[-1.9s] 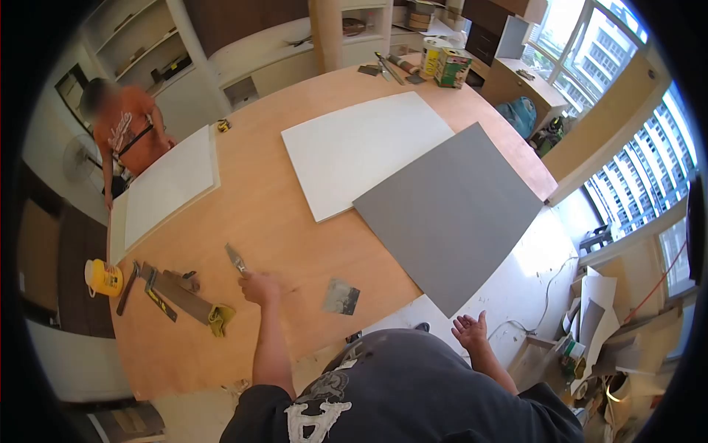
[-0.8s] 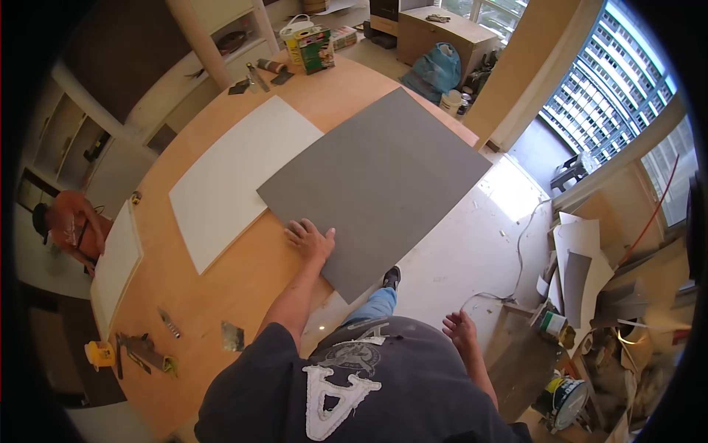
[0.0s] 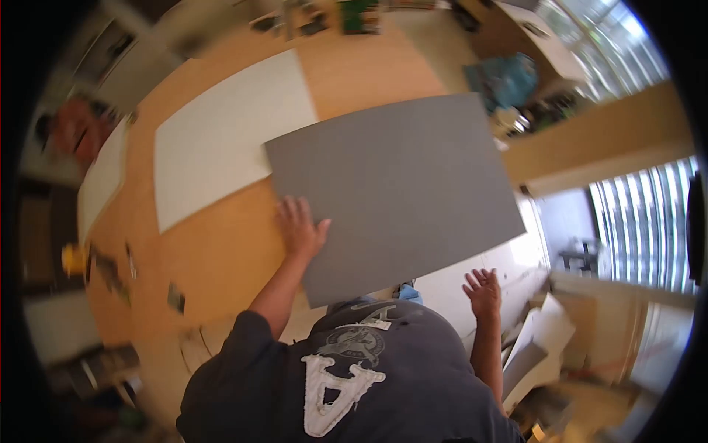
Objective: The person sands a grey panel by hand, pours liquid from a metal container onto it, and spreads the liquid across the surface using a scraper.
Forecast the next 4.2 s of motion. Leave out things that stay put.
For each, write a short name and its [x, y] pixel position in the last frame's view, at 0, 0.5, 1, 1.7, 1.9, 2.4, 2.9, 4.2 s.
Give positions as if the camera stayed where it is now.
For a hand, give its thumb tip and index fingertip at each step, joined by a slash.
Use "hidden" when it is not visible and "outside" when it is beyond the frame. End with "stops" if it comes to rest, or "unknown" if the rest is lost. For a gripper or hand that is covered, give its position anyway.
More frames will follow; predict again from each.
grey laminate panel: [393, 194] [403, 176] [391, 172] [333, 157] stops
white-faced plywood board: [227, 133] [227, 133] [227, 133] [227, 140] [227, 141] [206, 172] [191, 225] [202, 181]
left hand: [325, 220]/[299, 198] [371, 234]/[339, 226] [200, 288]/[186, 289] [159, 223]/[151, 229] [161, 218]/[151, 222] [145, 240]/[146, 248] [117, 290]/[125, 292] [101, 209]/[109, 213]
right hand: [495, 270]/[480, 268] [466, 178]/[466, 171] [401, 206]/[413, 195] [311, 118]/[337, 107] [295, 112]/[316, 112] [257, 140]/[267, 147] [249, 171]/[260, 184] [236, 76]/[250, 81]

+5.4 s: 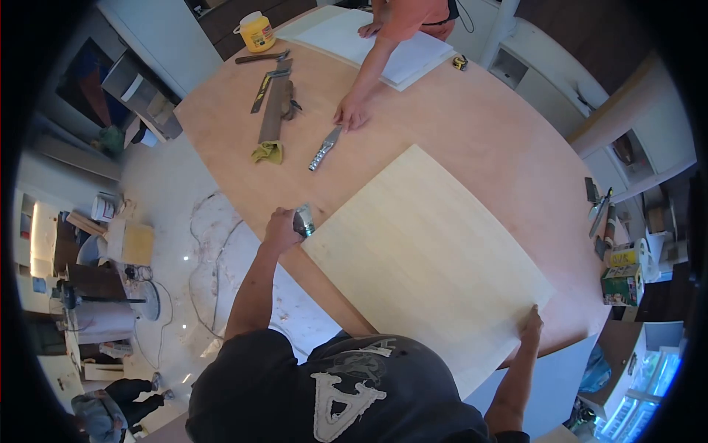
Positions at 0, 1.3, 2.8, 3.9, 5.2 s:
grey laminate panel: [544, 390] [544, 390] [526, 410] [439, 324] [410, 257]
white-faced plywood board: [426, 260] [416, 247] stops
square metal scraper: [303, 223] [259, 218] [448, 397] [343, 251] [319, 199]
left hand: [301, 240]/[295, 214] [245, 216]/[248, 213] [444, 403]/[449, 400] [334, 254]/[329, 248] [310, 198]/[304, 202]
right hand: [537, 304]/[526, 307] [527, 286]/[519, 289] outside [514, 406]/[519, 405] [481, 336]/[480, 345]

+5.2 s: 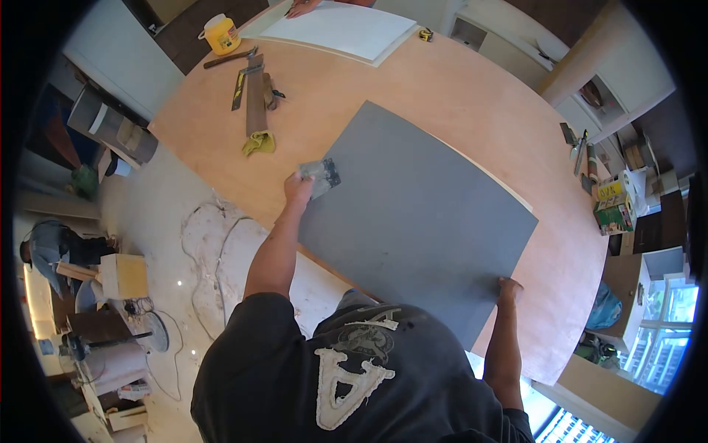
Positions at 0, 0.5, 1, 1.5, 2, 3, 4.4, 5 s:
grey laminate panel: [418, 216] [410, 212] [413, 208] [421, 202] stops
square metal scraper: [320, 177] [321, 177] [322, 177] [314, 152] [460, 313] [544, 388] [565, 354] [554, 350]
left hand: [312, 177]/[306, 182] [313, 177]/[307, 186] [314, 178]/[306, 187] [307, 151]/[300, 154] [456, 309]/[450, 307] [552, 386]/[552, 383] [570, 350]/[571, 348] [558, 348]/[559, 340]
right hand: [500, 278]/[501, 287] [504, 277]/[509, 283] [503, 278]/[509, 285] [514, 261]/[523, 261] [495, 343]/[494, 334] [541, 398]/[540, 393] [570, 357]/[570, 358] [554, 357]/[558, 356]

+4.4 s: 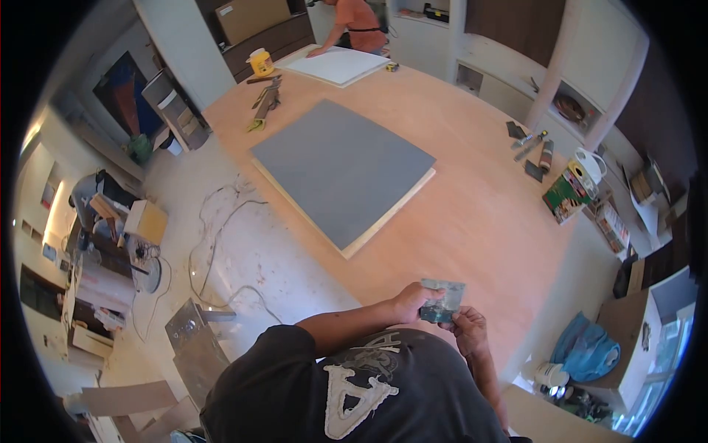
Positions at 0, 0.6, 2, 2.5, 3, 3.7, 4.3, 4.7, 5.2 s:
square metal scraper: [440, 300] [404, 269] [410, 268] [411, 270] [413, 267] [419, 269] [413, 262] [418, 257] [424, 251]
left hand: [444, 290]/[451, 293] [406, 264]/[413, 258] [411, 263]/[418, 263] [411, 262]/[417, 262] [414, 258]/[418, 259] [419, 254]/[425, 266] [413, 245]/[422, 253] [425, 244]/[439, 251] [414, 225]/[433, 236]
right hand: [456, 313]/[454, 313] [408, 283]/[416, 286] [403, 278]/[411, 279] [408, 278]/[415, 279] [417, 281]/[420, 281] [416, 278]/[423, 282] [441, 272]/[459, 258] [408, 250]/[439, 218] [497, 260]/[502, 261]

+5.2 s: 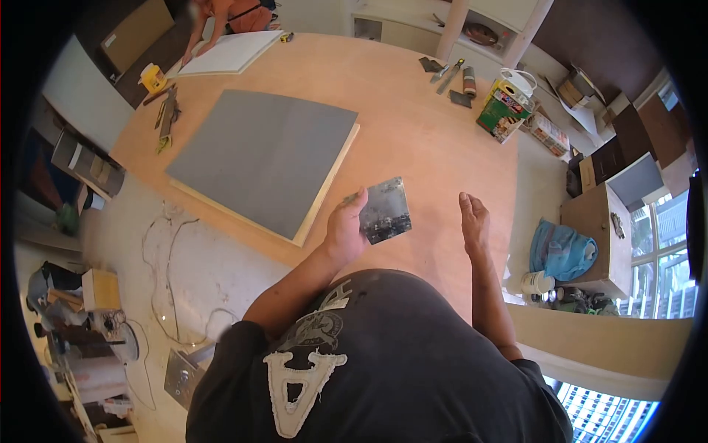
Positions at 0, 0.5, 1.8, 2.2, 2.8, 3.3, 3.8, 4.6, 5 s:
grey laminate panel: [268, 157] [268, 157] [256, 145] [278, 163] [341, 186] [416, 219] [444, 221] [430, 212] [430, 212]
square metal scraper: [384, 210] [397, 221] [266, 201] [322, 209] [387, 270] [398, 220] [401, 196] [394, 187] [394, 185]
left hand: [363, 187]/[388, 192] [374, 207]/[390, 213] [265, 197]/[265, 203] [324, 209]/[325, 220] [388, 266]/[392, 268] [398, 222]/[400, 225] [396, 210]/[397, 192] [392, 201]/[391, 179] [390, 201]/[389, 179]
right hand: [460, 195]/[462, 195] [426, 209]/[421, 210] [396, 253]/[390, 252] [407, 234]/[399, 245] [430, 251]/[425, 254] [497, 296]/[492, 297] [524, 293]/[520, 294] [523, 138]/[534, 115] [514, 114]/[521, 93]

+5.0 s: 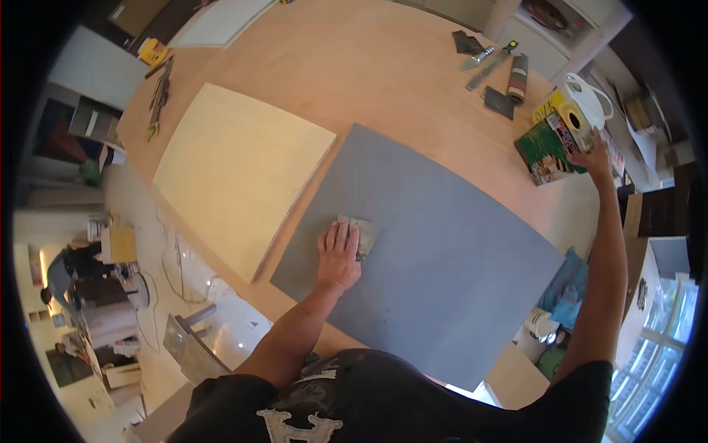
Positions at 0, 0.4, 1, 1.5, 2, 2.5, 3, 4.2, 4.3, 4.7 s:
grey laminate panel: [418, 253] [418, 253] [418, 253] [418, 251] [407, 240] [251, 203] [239, 187] [245, 176] stops
square metal scraper: [358, 236] [356, 237] [339, 243] [294, 248] [295, 247] [163, 183] [166, 154] [262, 142] stops
green metal can: [554, 145] [571, 198] [420, 328] [395, 342] [396, 340] [365, 326] [381, 295] [415, 270] stops
left hand: [350, 255]/[352, 228] [352, 256]/[354, 228] [336, 253]/[334, 237] [291, 252]/[290, 257] [295, 260]/[295, 254] [163, 190]/[166, 181] [167, 166]/[167, 164] [259, 159]/[256, 134] stops
right hand: [570, 157]/[589, 125] [593, 211]/[624, 166] [417, 365]/[469, 327] [373, 376]/[426, 373] [365, 374]/[421, 363] [325, 370]/[385, 358] [328, 317]/[396, 318] [492, 111]/[497, 110] [492, 113]/[498, 113] [479, 109]/[489, 114]

